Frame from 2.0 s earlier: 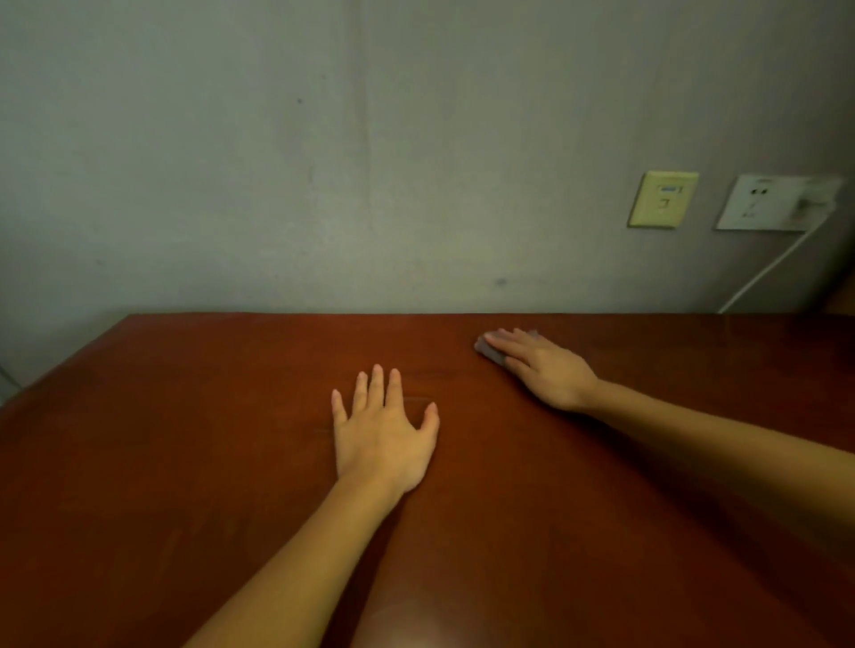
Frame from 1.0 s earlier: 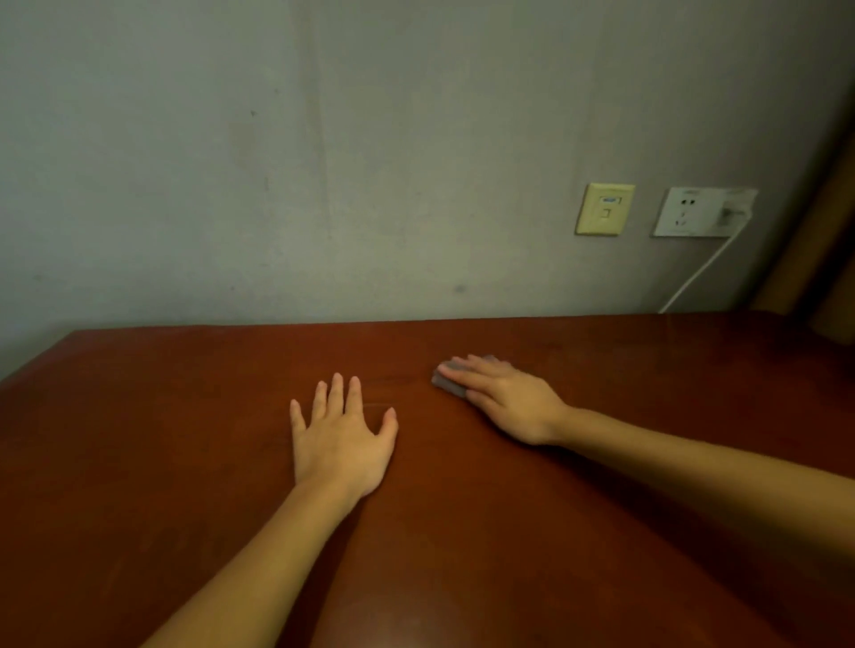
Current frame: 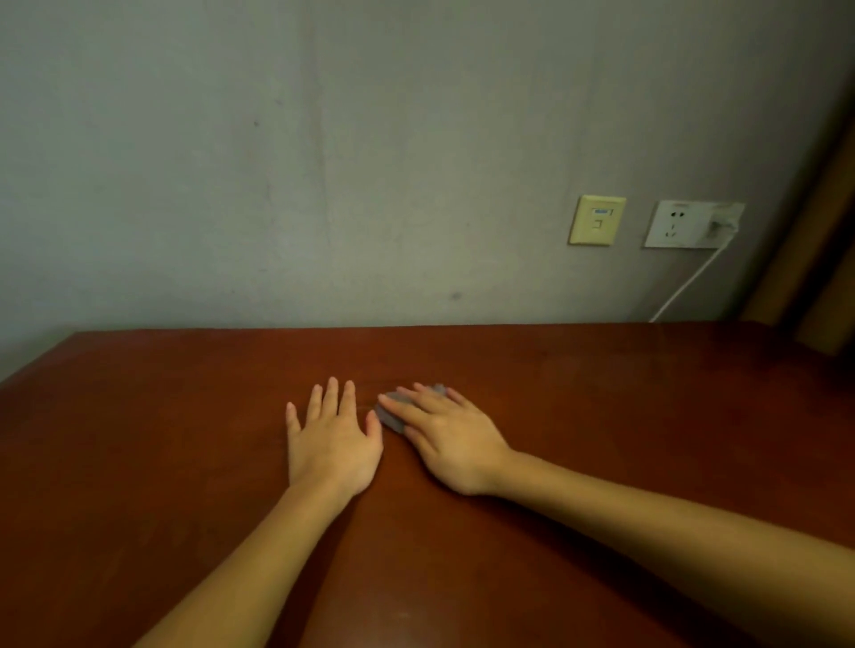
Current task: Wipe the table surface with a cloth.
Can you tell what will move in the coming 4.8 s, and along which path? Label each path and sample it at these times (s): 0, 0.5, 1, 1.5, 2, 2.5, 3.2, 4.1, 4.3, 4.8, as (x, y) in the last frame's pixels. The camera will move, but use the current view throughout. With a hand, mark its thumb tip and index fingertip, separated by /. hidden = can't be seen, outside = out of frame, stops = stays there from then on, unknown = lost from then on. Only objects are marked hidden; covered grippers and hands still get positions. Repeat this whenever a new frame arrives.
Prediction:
small gray cloth: (407, 408) (543, 382) (402, 406) (547, 422) (417, 419) (550, 577) (608, 519) outside outside outside
left hand: (375, 403)/(348, 370) (373, 405)/(345, 369) (378, 461)/(343, 411) (374, 490)/(337, 431) (372, 491)/(337, 434) (370, 493)/(335, 441) (353, 536)/(336, 477) (328, 623)/(311, 548) (319, 628)/(308, 552) (306, 636)/(308, 554)
right hand: (403, 421)/(380, 387) (541, 387)/(526, 361) (398, 414)/(382, 384) (546, 428)/(531, 394) (408, 426)/(398, 399) (553, 612)/(508, 523) (600, 534)/(577, 479) outside outside outside/(650, 614)

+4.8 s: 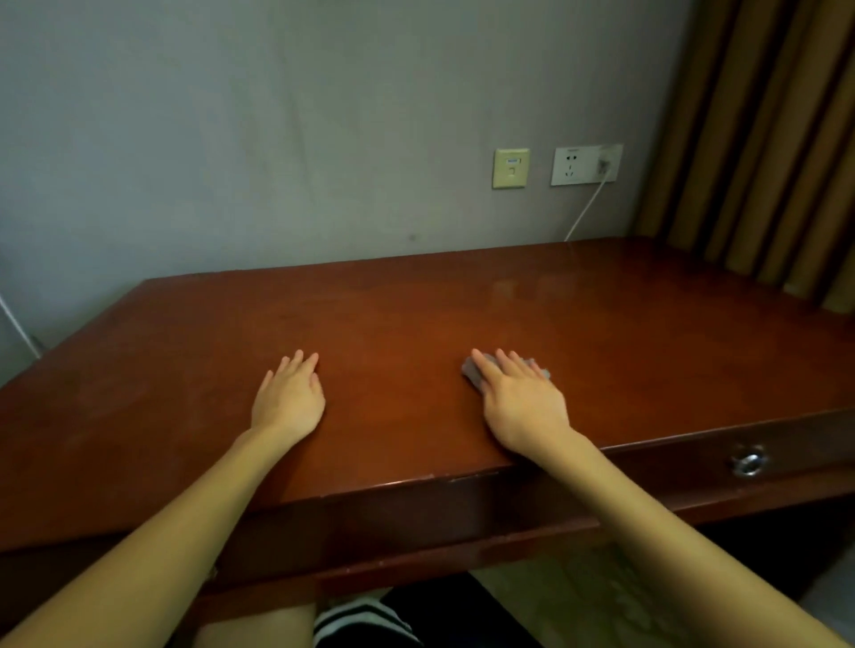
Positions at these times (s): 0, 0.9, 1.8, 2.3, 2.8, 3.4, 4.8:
small gray cloth: (497, 371) (571, 366) (553, 360) (537, 308) (472, 311) (521, 295) (449, 256)
left hand: (312, 369)/(311, 347) (431, 343)/(419, 316) (426, 335)/(411, 314) (420, 316)/(399, 294) (438, 293)/(423, 276) stops
right hand: (481, 374)/(475, 342) (556, 376)/(553, 340) (543, 367)/(536, 335) (531, 307)/(524, 293) (468, 314)/(453, 292) (518, 299)/(510, 282) (444, 253)/(443, 250)

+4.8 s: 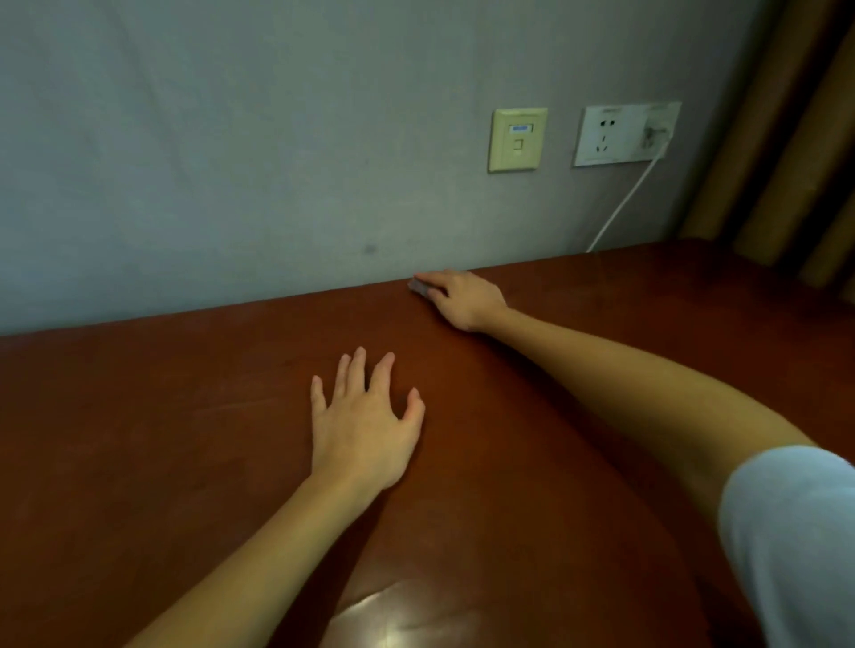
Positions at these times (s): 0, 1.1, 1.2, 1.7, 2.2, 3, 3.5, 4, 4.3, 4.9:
small gray cloth: (429, 287) (482, 278) (504, 269) (569, 302) (532, 263) (522, 298) (616, 271) (597, 330) (528, 308) (734, 385)
left hand: (416, 382)/(389, 341) (477, 340)/(437, 309) (476, 340)/(438, 309) (478, 340)/(440, 310) (477, 339)/(438, 308) (478, 340)/(439, 309) (479, 339)/(439, 308) (478, 341)/(438, 311) (476, 341)/(437, 313) (479, 348)/(451, 318)
right hand: (421, 285)/(418, 276) (487, 281)/(471, 265) (507, 271)/(495, 257) (571, 312)/(551, 285) (529, 264)/(522, 253) (525, 302)/(503, 281) (617, 271)/(607, 258) (596, 338)/(574, 307) (526, 310)/(509, 289) (731, 394)/(708, 352)

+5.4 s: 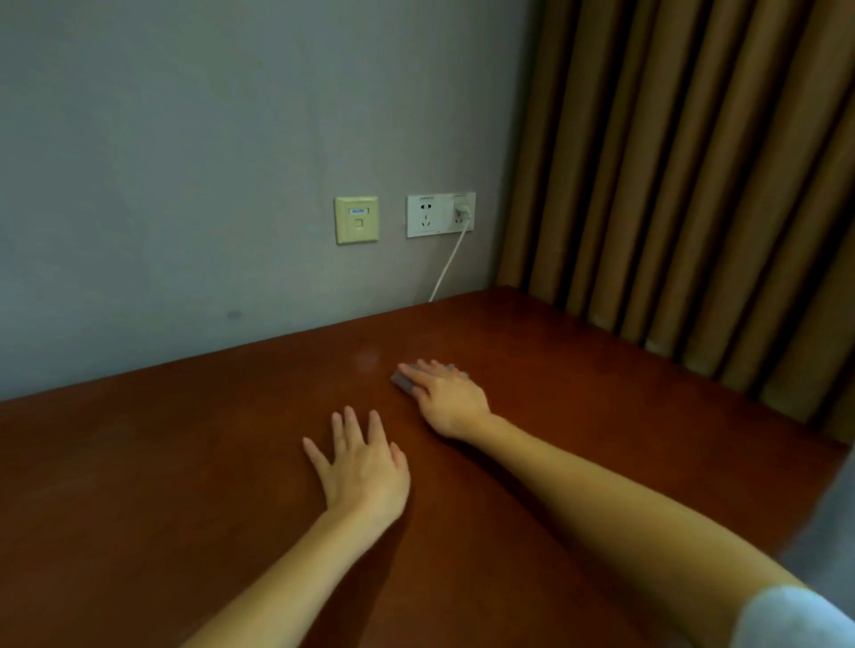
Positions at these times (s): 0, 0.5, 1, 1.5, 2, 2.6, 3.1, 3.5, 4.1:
small gray cloth: (415, 379) (509, 414) (588, 405) (494, 528) (695, 437) (703, 520) (760, 399) (689, 429) (641, 355)
left hand: (392, 434)/(366, 400) (403, 434)/(372, 402) (397, 436)/(372, 404) (396, 436)/(374, 407) (411, 460)/(390, 422) (526, 443)/(501, 407) (504, 411)/(476, 380) (503, 393)/(478, 361) (488, 360)/(462, 335)
right hand: (412, 382)/(403, 359) (502, 420)/(488, 388) (584, 409)/(575, 385) (492, 550)/(455, 495) (696, 443)/(678, 410) (694, 533)/(661, 473) (753, 391)/(741, 376) (688, 439)/(659, 404) (632, 356)/(626, 335)

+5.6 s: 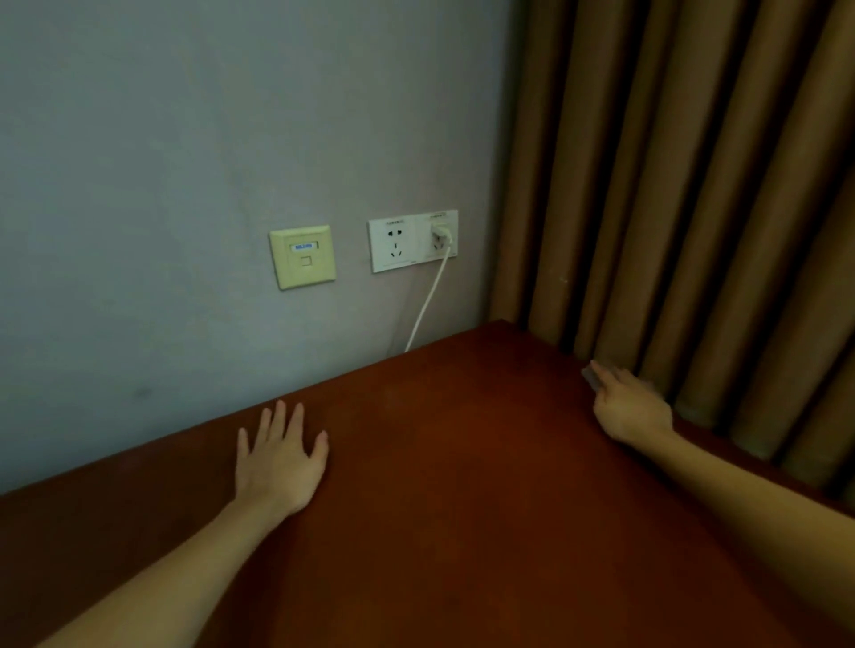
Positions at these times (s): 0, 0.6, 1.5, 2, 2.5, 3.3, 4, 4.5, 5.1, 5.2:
small gray cloth: (601, 378) (412, 445) (321, 392) (463, 332) (503, 347) (503, 324) (328, 386) (473, 337) (694, 428) (766, 463)
left hand: (321, 428)/(294, 397) (319, 426)/(296, 397) (313, 428)/(295, 396) (314, 424)/(295, 392) (315, 426)/(298, 393) (314, 426)/(297, 393) (313, 426)/(297, 393) (315, 424)/(298, 392) (301, 453)/(310, 420) (306, 470)/(317, 431)
right hand: (599, 381)/(596, 359) (406, 462)/(383, 422) (311, 412)/(303, 379) (453, 334)/(446, 330) (493, 357)/(482, 340) (496, 328)/(497, 319) (326, 400)/(308, 377) (470, 339)/(462, 329) (701, 446)/(678, 417) (781, 490)/(749, 450)

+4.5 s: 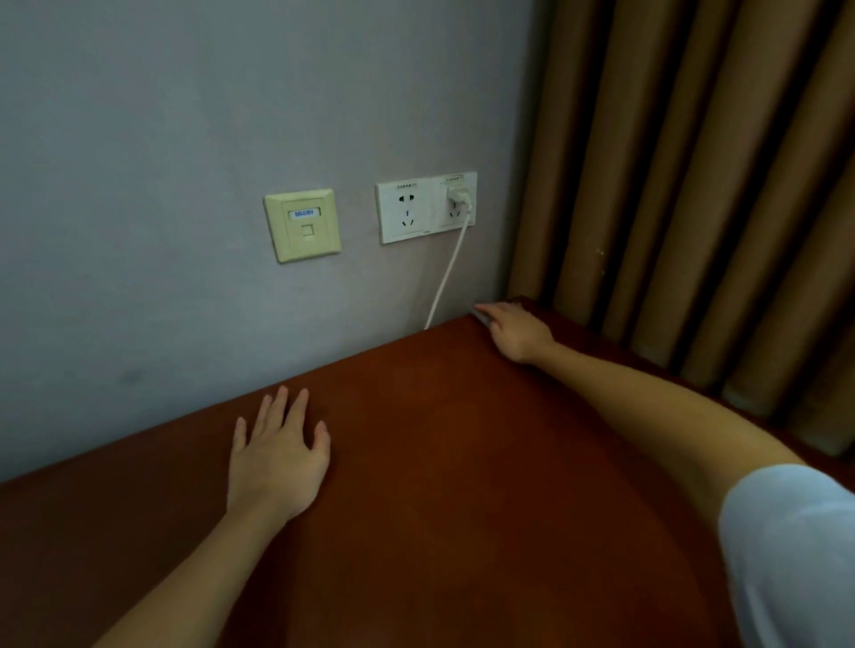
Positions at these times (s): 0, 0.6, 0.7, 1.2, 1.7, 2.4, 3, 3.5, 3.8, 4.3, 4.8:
small gray cloth: (490, 315) (747, 418) (836, 460) outside outside outside outside (551, 469) outside (476, 443) outside
left hand: (319, 413)/(300, 377) (304, 445)/(313, 408) (310, 465)/(322, 421) (350, 608)/(344, 527) outside/(140, 592) outside/(145, 625) outside/(139, 622) outside outside outside outside
right hand: (487, 317)/(477, 306) (756, 440)/(727, 405) (854, 492)/(813, 445) outside outside outside outside (554, 487)/(547, 431) outside (478, 455)/(478, 412) outside

